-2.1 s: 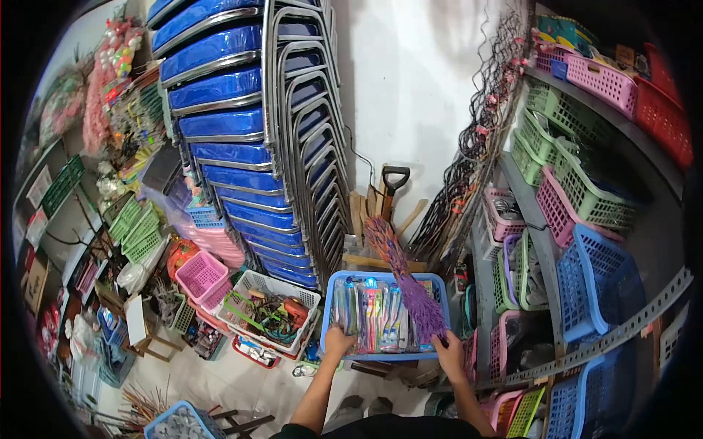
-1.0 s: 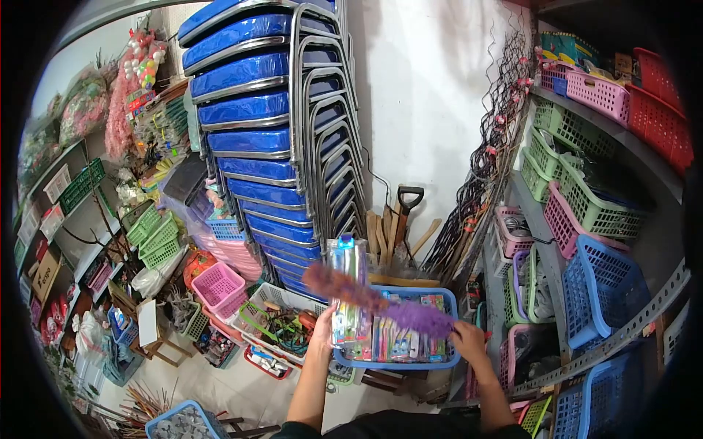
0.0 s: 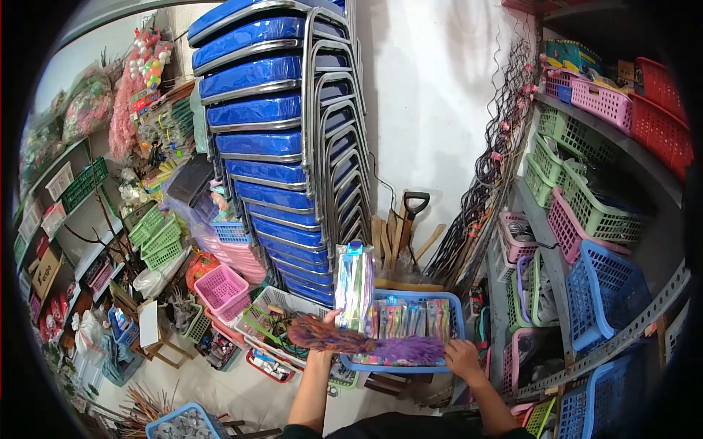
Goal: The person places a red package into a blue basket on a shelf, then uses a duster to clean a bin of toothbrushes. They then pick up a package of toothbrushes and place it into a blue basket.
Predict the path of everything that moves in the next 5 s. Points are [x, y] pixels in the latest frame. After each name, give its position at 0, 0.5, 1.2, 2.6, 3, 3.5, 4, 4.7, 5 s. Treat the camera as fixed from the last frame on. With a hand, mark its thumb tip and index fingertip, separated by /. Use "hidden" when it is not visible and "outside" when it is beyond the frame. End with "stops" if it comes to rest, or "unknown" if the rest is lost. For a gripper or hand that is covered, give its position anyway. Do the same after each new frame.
purple and brown duster: [371, 346] [400, 293] hidden [408, 302] [391, 342] [393, 299] [396, 279] [395, 285] [397, 303]
bundle of multicolored toothbrush packs: [354, 292] [365, 312] [403, 311] [380, 327] [363, 312] [371, 326] [374, 325] [373, 327] [375, 331]
left hand: [334, 312]/[349, 313] [350, 323]/[363, 322] [386, 315]/[397, 316] [352, 318]/[375, 318] [340, 311]/[355, 308] [349, 314]/[361, 318] [356, 312]/[368, 319] [356, 320]/[373, 321] [358, 321]/[372, 327]
right hand: [445, 351]/[449, 345] [426, 334]/[433, 330] [423, 312]/[414, 304] [436, 345]/[440, 332] [457, 351]/[456, 343] [455, 336]/[456, 325] [451, 326]/[451, 319] [423, 332]/[428, 330] [420, 340]/[427, 336]

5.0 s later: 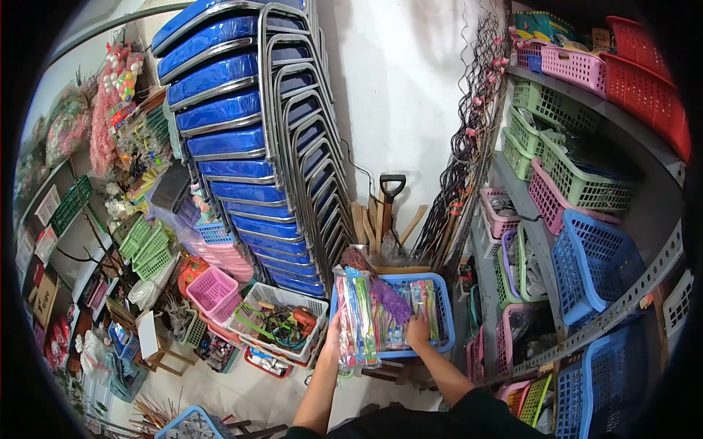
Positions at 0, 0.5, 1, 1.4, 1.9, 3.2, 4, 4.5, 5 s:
bundle of multicolored toothbrush packs: [356, 317] [395, 281] [528, 276] [594, 272] [596, 256] [520, 284] hidden hidden hidden
deep blue plastic basket: [595, 264] [595, 264] [595, 264] [605, 262] [580, 263] [561, 265] [575, 259] [583, 259] [581, 262]
left hand: [338, 309]/[353, 313] [379, 285]/[397, 280] [507, 269]/[526, 268] [574, 279]/[590, 261] [547, 287]/[556, 262] [502, 305]/[505, 294] [536, 284]/[548, 265] [547, 295]/[565, 274] [407, 330]/[408, 313]
right hand: [407, 323]/[413, 318] [392, 310]/[411, 278] [513, 305]/[541, 271] [589, 287]/[598, 263] [595, 262]/[598, 241] [504, 315]/[515, 280] [546, 295]/[555, 282] [556, 300]/[568, 285] [423, 314]/[429, 296]

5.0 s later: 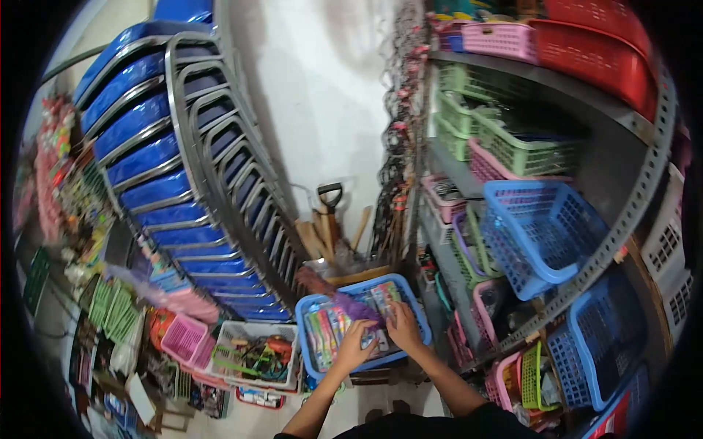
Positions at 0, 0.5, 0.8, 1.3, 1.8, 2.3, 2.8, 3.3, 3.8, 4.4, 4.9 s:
purple and brown duster: [338, 299] [336, 297] [338, 298] [332, 279] [305, 333] [297, 311] [304, 260] [316, 275] [332, 304] [324, 305] [314, 306]
bundle of pink and green toothbrush packs: [321, 336] [321, 336] [319, 336] [306, 324] [259, 296] [270, 296] [280, 305] [296, 318] [294, 326] [311, 321] [298, 323]
left hand: [378, 340]/[374, 324] [333, 352]/[316, 353] [336, 350]/[315, 346] [317, 340]/[301, 323] [247, 315]/[266, 301] [261, 315]/[279, 303] [265, 316]/[284, 306] [285, 329]/[293, 318] [278, 339]/[294, 333] [297, 333]/[307, 323] [290, 337]/[312, 323]
right hand: [390, 320]/[391, 301] [374, 331]/[371, 312] [375, 330]/[372, 314] [373, 312]/[371, 295] [386, 315]/[370, 304] [378, 306]/[364, 291] [380, 289]/[372, 269] [373, 310]/[369, 298] [351, 335]/[360, 323] [323, 323]/[317, 317] [306, 350]/[304, 332]

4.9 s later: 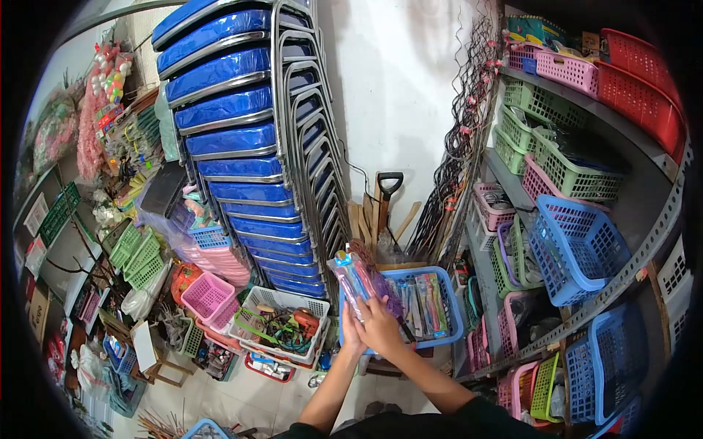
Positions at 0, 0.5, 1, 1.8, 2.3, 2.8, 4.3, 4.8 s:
purple and brown duster: [373, 277] [376, 276] [377, 265] [354, 264] [356, 241] [334, 272] [376, 282] [376, 282]
bundle of pink and green toothbrush packs: [357, 290] [347, 310] [341, 307] [338, 306] [345, 300] [339, 307] [485, 269] [597, 286]
left hand: [344, 303]/[367, 294] [328, 310]/[352, 301] [319, 301]/[349, 294] [318, 294]/[346, 288] [323, 292]/[354, 287] [314, 296]/[344, 294] [463, 279]/[483, 280] [562, 282]/[574, 252]
right hand: [358, 318]/[361, 299] [396, 319]/[399, 301] [414, 311]/[416, 290] [429, 297]/[420, 281] [418, 289]/[411, 269] [400, 307]/[392, 291] [472, 311]/[494, 282] [605, 308]/[596, 287]

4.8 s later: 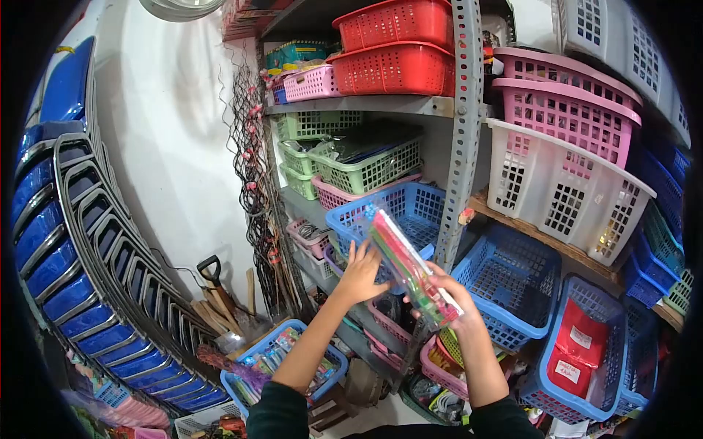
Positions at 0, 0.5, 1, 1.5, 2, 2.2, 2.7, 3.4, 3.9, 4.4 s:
bundle of pink and green toothbrush packs: [408, 267] [387, 243] [371, 265] [371, 265] [363, 262] [390, 242] [390, 242] [390, 242] hidden hidden
deep blue plastic basket: [393, 230] [376, 240] [374, 243] [373, 243] [374, 243] [374, 238] [391, 228] stops
left hand: [384, 276]/[378, 246] [359, 313]/[359, 299] [355, 317]/[354, 304] [355, 316]/[354, 304] [358, 308]/[357, 294] [357, 296]/[353, 280] [366, 260]/[366, 246] [330, 328]/[325, 315] [285, 403]/[277, 397] [283, 392]/[267, 394]
right hand: [431, 278]/[414, 264] [395, 249]/[387, 236] [374, 283]/[363, 257] [389, 293]/[368, 268] [367, 276]/[364, 255] [351, 296]/[359, 283] [383, 270]/[385, 260] [331, 320]/[326, 309] [278, 389]/[272, 374] [295, 383]/[290, 367]

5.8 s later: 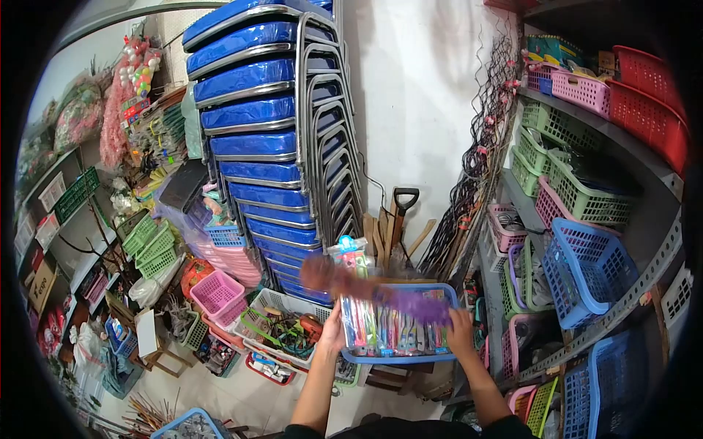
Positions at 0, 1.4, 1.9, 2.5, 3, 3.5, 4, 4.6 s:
purple and brown duster: [381, 294] [389, 288] [395, 291] [395, 291] [388, 291] [396, 292] [363, 345] [348, 344]
bundle of green and blue toothbrush packs: [356, 294] [364, 310] [375, 307] [381, 295] [346, 323] [350, 325] [335, 294] [341, 292]
left hand: [335, 303]/[355, 298] [349, 318]/[364, 318] [360, 311]/[377, 311] [380, 311]/[390, 305] [335, 320]/[355, 314] [331, 320]/[356, 313] [319, 297]/[342, 288] [325, 296]/[349, 290]
right hand: [447, 326]/[448, 310] [392, 327]/[404, 323] [400, 312]/[403, 311] [385, 329]/[393, 306] [392, 332]/[400, 314] [409, 324]/[414, 315] [428, 348]/[420, 335] [418, 341]/[409, 326]

